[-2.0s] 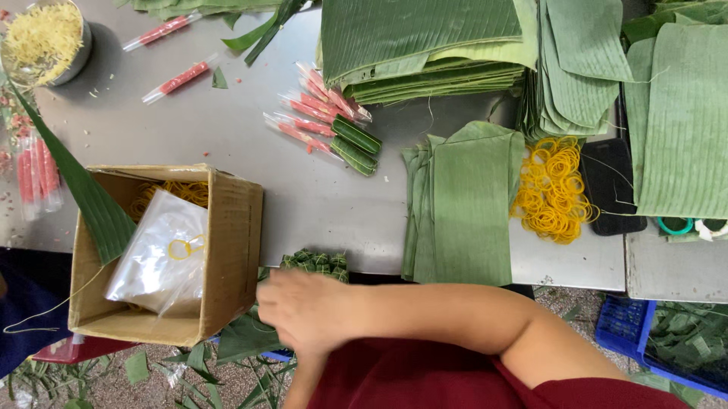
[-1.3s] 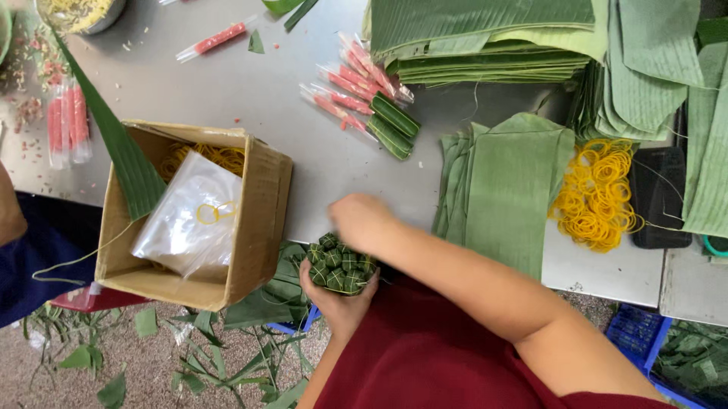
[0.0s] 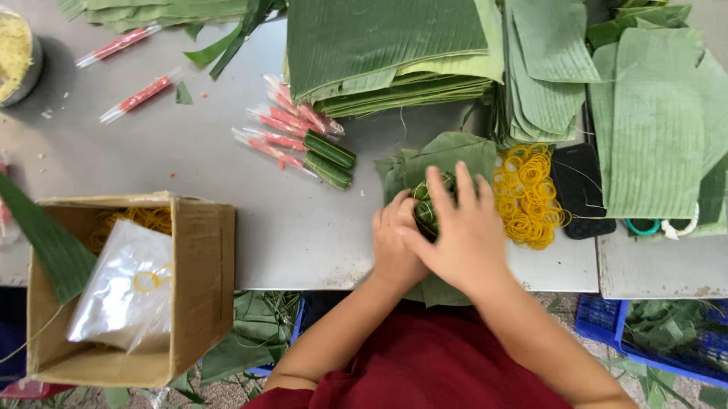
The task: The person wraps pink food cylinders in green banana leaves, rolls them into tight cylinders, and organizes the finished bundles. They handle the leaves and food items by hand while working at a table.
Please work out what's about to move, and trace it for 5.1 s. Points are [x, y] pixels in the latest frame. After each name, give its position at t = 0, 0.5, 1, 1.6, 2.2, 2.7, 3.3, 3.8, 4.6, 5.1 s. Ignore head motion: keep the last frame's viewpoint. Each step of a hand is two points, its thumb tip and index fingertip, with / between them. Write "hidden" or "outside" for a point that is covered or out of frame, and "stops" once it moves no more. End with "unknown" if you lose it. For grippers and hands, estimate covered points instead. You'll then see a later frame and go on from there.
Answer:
bundle of green leaf rolls: [430, 204] [567, 70] hidden hidden hidden hidden hidden hidden hidden hidden
dark green banana leaf: [384, 32] [384, 32] [384, 32] [384, 32] [384, 32] [394, 76] [404, 125] [409, 140] [400, 173] [273, 179]
yellow rubber band: [423, 204] [556, 66] hidden hidden hidden hidden hidden hidden hidden hidden
left hand: [439, 228]/[412, 194] [419, 216]/[408, 193] [421, 214]/[415, 200] [411, 203]/[404, 181] [404, 224]/[421, 193] [397, 218]/[394, 189] [372, 179]/[381, 164] [353, 179]/[366, 166] [384, 201]/[386, 184] [312, 228]/[316, 204]
right hand: [416, 225]/[443, 170] [573, 73]/[590, 22] outside [512, 126]/[509, 102] [395, 103]/[398, 76] unknown

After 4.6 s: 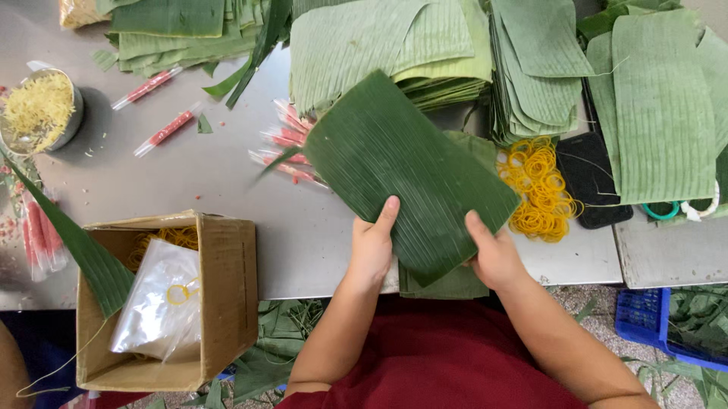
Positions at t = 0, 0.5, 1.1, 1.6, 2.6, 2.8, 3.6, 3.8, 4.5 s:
dark green banana leaf: [409, 176] [288, 188] [413, 167] [295, 202] [274, 145] [305, 136] [372, 152] [319, 154] [415, 264]
pale green banana leaf piece: [347, 48] [347, 48] [347, 48] [347, 48] [378, 159] [402, 190] [440, 203] [361, 200] [440, 248]
left hand: [391, 199]/[393, 184] [321, 225]/[324, 203] [409, 202]/[406, 190] [314, 214]/[303, 173] [319, 179]/[345, 160] [372, 197]/[380, 177] [434, 223]/[439, 206] [396, 212]/[414, 210] [421, 225]/[448, 229]
right hand: [462, 221]/[451, 219] [538, 200]/[524, 212] [511, 215]/[512, 206] [625, 153]/[638, 138] [452, 197]/[429, 187] [476, 182]/[468, 160] [464, 220]/[460, 212] [532, 192]/[522, 185] [464, 298]/[441, 273]

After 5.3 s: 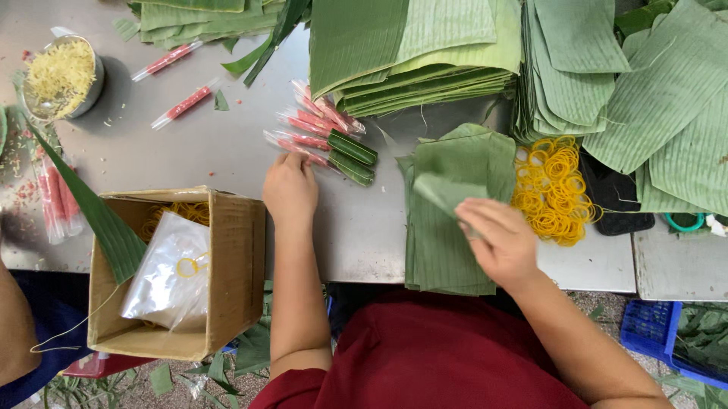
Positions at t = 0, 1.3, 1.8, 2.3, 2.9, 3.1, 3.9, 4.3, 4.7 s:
pale green banana leaf piece: [449, 199] [447, 193] [448, 199] [457, 199] [453, 199] [452, 199] [462, 188] [450, 228] hidden
pink food cylinder in plastic: [298, 149] [318, 162] [329, 306] [439, 212] [456, 217] [458, 216] hidden hidden hidden
green banana leaf wrapper: [453, 170] [453, 170] [453, 170] [453, 170] [453, 170] [453, 170] [453, 170] [453, 170] [481, 198]
left hand: [314, 162]/[310, 157] [320, 168]/[314, 162] [339, 307]/[329, 307] [414, 204]/[425, 205] [450, 224]/[444, 216] [456, 246]/[457, 222] [451, 217]/[454, 202] [451, 280]/[456, 260] [461, 222]/[456, 215]
right hand: [469, 226]/[463, 210] [453, 233]/[435, 213] [450, 240]/[436, 216] [473, 222]/[468, 228] [470, 229]/[471, 217] [473, 246]/[465, 219] [471, 208]/[464, 193] [468, 241]/[461, 218] [470, 230]/[476, 218]

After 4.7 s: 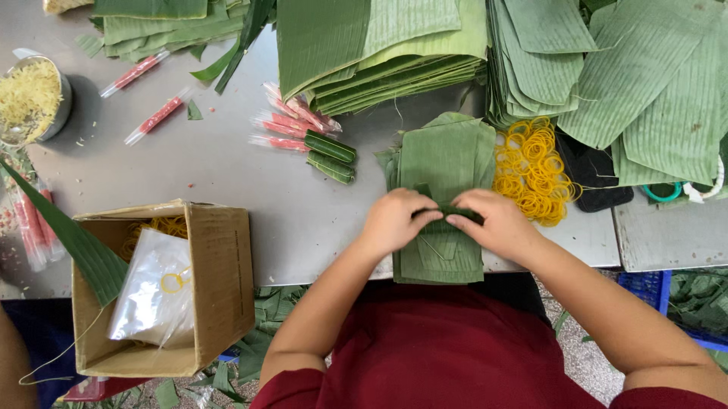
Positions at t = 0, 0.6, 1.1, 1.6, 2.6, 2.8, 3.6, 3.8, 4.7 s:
green banana leaf wrapper: [440, 199] [441, 205] [442, 208] [434, 189] [421, 182] [423, 172] [443, 242] [465, 244] [452, 252]
left hand: [440, 217]/[434, 211] [436, 208]/[434, 200] [434, 215]/[434, 201] [431, 193]/[426, 177] [424, 190]/[421, 167] [421, 182]/[418, 157] [435, 238]/[447, 221] [444, 276]/[437, 191] [430, 253]/[465, 229]
right hand: [449, 224]/[455, 212] [449, 220]/[449, 202] [446, 219]/[447, 203] [441, 198]/[440, 182] [440, 192]/[432, 174] [432, 181]/[430, 158] [454, 276]/[440, 228] [464, 276]/[453, 213] [444, 263]/[438, 244]

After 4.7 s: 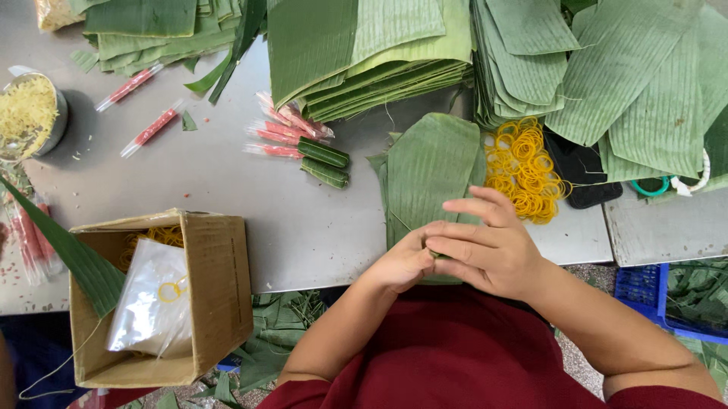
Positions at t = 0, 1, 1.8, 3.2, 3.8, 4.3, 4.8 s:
green banana leaf wrapper: [436, 250] [472, 265] [441, 250] [453, 254] [460, 271] [426, 226] [429, 234]
yellow rubber band: hidden hidden hidden [560, 168] [462, 233] [449, 234] [435, 236]
left hand: [427, 253]/[461, 229] [467, 299]/[463, 226] [434, 299]/[436, 218] [446, 295]/[439, 220] [440, 302]/[435, 220] [408, 249]/[414, 194] [450, 263]/[410, 201]
right hand: [440, 263]/[433, 244] [471, 234]/[463, 229] [580, 239]/[595, 227] [570, 166]/[574, 166] [466, 226]/[459, 234] [434, 279]/[436, 268] [452, 246]/[430, 214]

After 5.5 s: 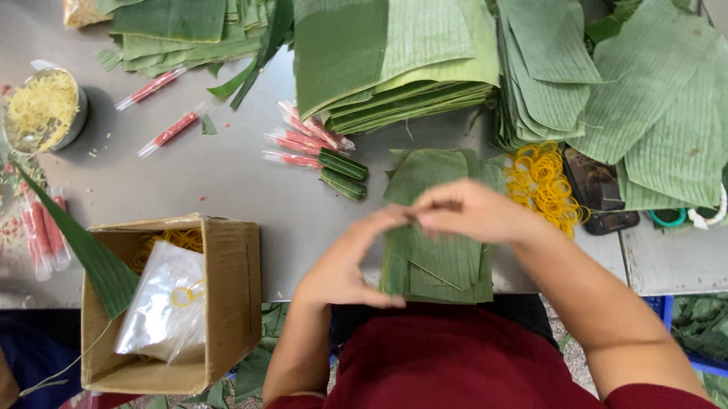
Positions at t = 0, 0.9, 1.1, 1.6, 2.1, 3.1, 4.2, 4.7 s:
green banana leaf wrapper: [396, 259] [327, 204] [323, 198] stops
yellow rubber band: [404, 233] [330, 203] hidden hidden hidden [330, 196] stops
glossy green banana leaf: [339, 48] [350, 69] [344, 69] [361, 79] [390, 102] [450, 243] [435, 279] [436, 238]
large pale ribbed banana leaf: [428, 34] [428, 34] [428, 34] [457, 35] [441, 69] [421, 75] stops
left hand: [396, 298]/[396, 216] [345, 207]/[322, 185] [340, 194]/[329, 173] [354, 155]/[317, 122] [376, 184]/[342, 148] [425, 233]/[413, 192] [440, 263]/[436, 262] [296, 171]/[302, 151]
right hand: [427, 214]/[416, 215] [371, 133]/[377, 107] [379, 140]/[382, 110] [425, 109]/[439, 73] [413, 207]/[399, 171] [589, 255]/[594, 219] [445, 259]/[451, 239] [460, 256]/[449, 239]

